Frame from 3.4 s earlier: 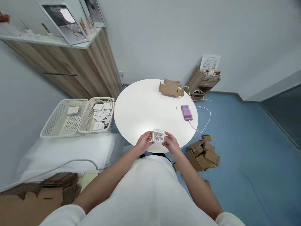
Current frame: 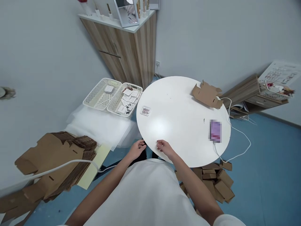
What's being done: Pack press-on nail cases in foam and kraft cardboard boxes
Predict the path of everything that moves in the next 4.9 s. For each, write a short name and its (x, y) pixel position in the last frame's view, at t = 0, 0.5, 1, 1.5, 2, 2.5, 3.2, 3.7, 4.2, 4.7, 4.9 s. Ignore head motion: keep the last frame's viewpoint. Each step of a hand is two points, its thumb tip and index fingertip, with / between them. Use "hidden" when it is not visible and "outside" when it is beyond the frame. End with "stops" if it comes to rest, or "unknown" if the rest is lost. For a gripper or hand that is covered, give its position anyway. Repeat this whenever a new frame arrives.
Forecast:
white foam sheet: (101, 127) (101, 127) (101, 127) (96, 123) (97, 124) (93, 124) (100, 123) (156, 134) (175, 129) (174, 130) (177, 131)
left hand: (146, 145)/(145, 141) (128, 153)/(127, 149) (109, 142)/(110, 137) (112, 140)/(108, 135) (111, 142)/(107, 136) (110, 140)/(106, 134) (112, 136)/(103, 134) (151, 137)/(150, 132) (163, 135)/(164, 127) (163, 144)/(165, 135) (163, 143)/(165, 134)
right hand: (157, 145)/(157, 142) (140, 147)/(140, 145) (116, 134)/(114, 129) (113, 132)/(110, 127) (115, 129)/(119, 120) (109, 126)/(110, 126) (121, 122)/(124, 119) (177, 140)/(178, 138) (179, 151)/(179, 144) (179, 151)/(181, 144) (181, 148)/(183, 143)

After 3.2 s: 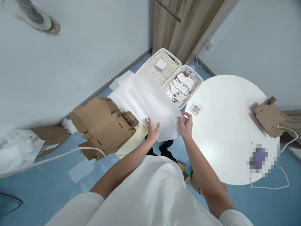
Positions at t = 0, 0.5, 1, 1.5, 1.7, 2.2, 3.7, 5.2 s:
clear press-on nail case: (196, 109) (196, 109) (196, 109) (196, 109) (196, 109) (194, 110) (215, 152) (214, 151)
white foam sheet: (151, 107) (200, 138) (218, 140) (216, 141) (220, 143) (220, 143) (214, 146) (216, 143)
left hand: (159, 124)/(149, 117) (195, 140)/(194, 134) (206, 142)/(209, 134) (202, 150)/(206, 142) (204, 150)/(208, 142) (189, 113)/(189, 105) (204, 159)/(206, 155) (207, 150)/(210, 153)
right hand: (181, 118)/(183, 114) (224, 155)/(223, 153) (215, 163)/(218, 156) (215, 162)/(217, 156) (221, 162)/(222, 158) (201, 121)/(202, 115) (207, 163)/(206, 162) (215, 160)/(211, 157)

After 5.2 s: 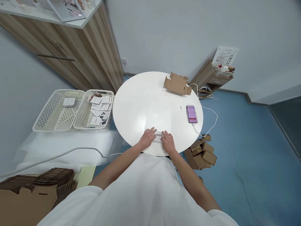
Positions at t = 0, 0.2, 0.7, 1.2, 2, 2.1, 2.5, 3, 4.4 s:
white foam sheet: (158, 127) (158, 127) (157, 132) (156, 133) (155, 135) (156, 135) (156, 133) (157, 131) (152, 128)
left hand: (152, 139)/(156, 139) (154, 145)/(156, 139) (155, 143)/(154, 142) (151, 135)/(151, 132) (153, 150)/(155, 144) unknown
right hand: (164, 141)/(161, 140) (160, 145)/(160, 140) (160, 145)/(161, 144) (164, 137)/(162, 135) (160, 151)/(159, 146) (160, 150)/(159, 145) (165, 136)/(166, 134) (159, 143)/(160, 136) (159, 136)/(158, 132)

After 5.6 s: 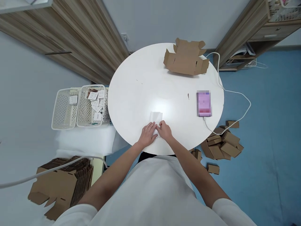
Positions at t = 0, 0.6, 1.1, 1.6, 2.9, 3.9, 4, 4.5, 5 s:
white foam sheet: (156, 122) (155, 124) (155, 134) (156, 129) (155, 128) (118, 110) stops
left hand: (157, 135)/(157, 125) (154, 138)/(156, 129) (153, 146)/(157, 140) (151, 132)/(151, 129) (149, 131)/(150, 125) (118, 117)/(113, 109) (118, 118)/(111, 110) (118, 139)/(118, 133) (91, 175)/(91, 170)
right hand: (158, 127)/(159, 126) (158, 138)/(155, 131) (158, 146)/(155, 139) (158, 130)/(159, 130) (159, 132)/(161, 127) (121, 115)/(124, 111) (120, 115)/(124, 110) (129, 133)/(131, 129) (100, 162)/(100, 159)

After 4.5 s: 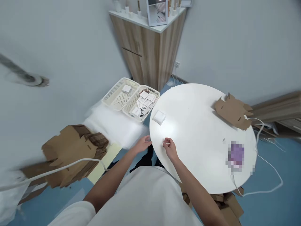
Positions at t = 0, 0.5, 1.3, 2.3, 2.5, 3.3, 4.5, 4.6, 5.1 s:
kraft cardboard box blank: (68, 154) (68, 154) (71, 155) (61, 157) (56, 160) (109, 149) (186, 152) (188, 152) (189, 143)
left hand: (152, 142)/(151, 136) (115, 161)/(113, 156) (81, 172)/(81, 166) (64, 177)/(71, 173) (64, 181)/(71, 176) (89, 173)/(81, 167) (164, 149)/(165, 146) (166, 148)/(167, 142) (169, 142)/(169, 132)
right hand: (165, 143)/(165, 139) (132, 155)/(131, 152) (97, 146)/(96, 144) (87, 172)/(88, 169) (86, 152)/(88, 144) unknown

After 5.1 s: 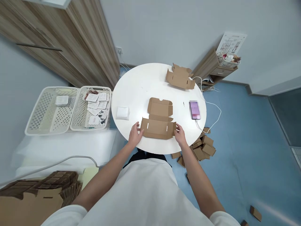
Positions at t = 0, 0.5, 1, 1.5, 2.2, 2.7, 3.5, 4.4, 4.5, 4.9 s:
kraft cardboard box blank: (159, 121) (159, 120) (158, 117) (157, 119) (153, 124) stops
left hand: (143, 130)/(138, 122) (147, 135)/(152, 134) (148, 131)/(152, 123) (148, 132)/(153, 117) (135, 139)/(128, 125) (143, 134)/(140, 129) (138, 131)/(138, 128) (144, 142)/(143, 122) stops
right hand: (175, 131)/(176, 124) (170, 115)/(171, 111) (168, 114)/(166, 111) (166, 121)/(167, 114) (158, 140)/(158, 124) (156, 141)/(155, 125) (155, 143)/(155, 124) (154, 144)/(155, 125) (155, 143)/(158, 126) (166, 139)/(172, 129)

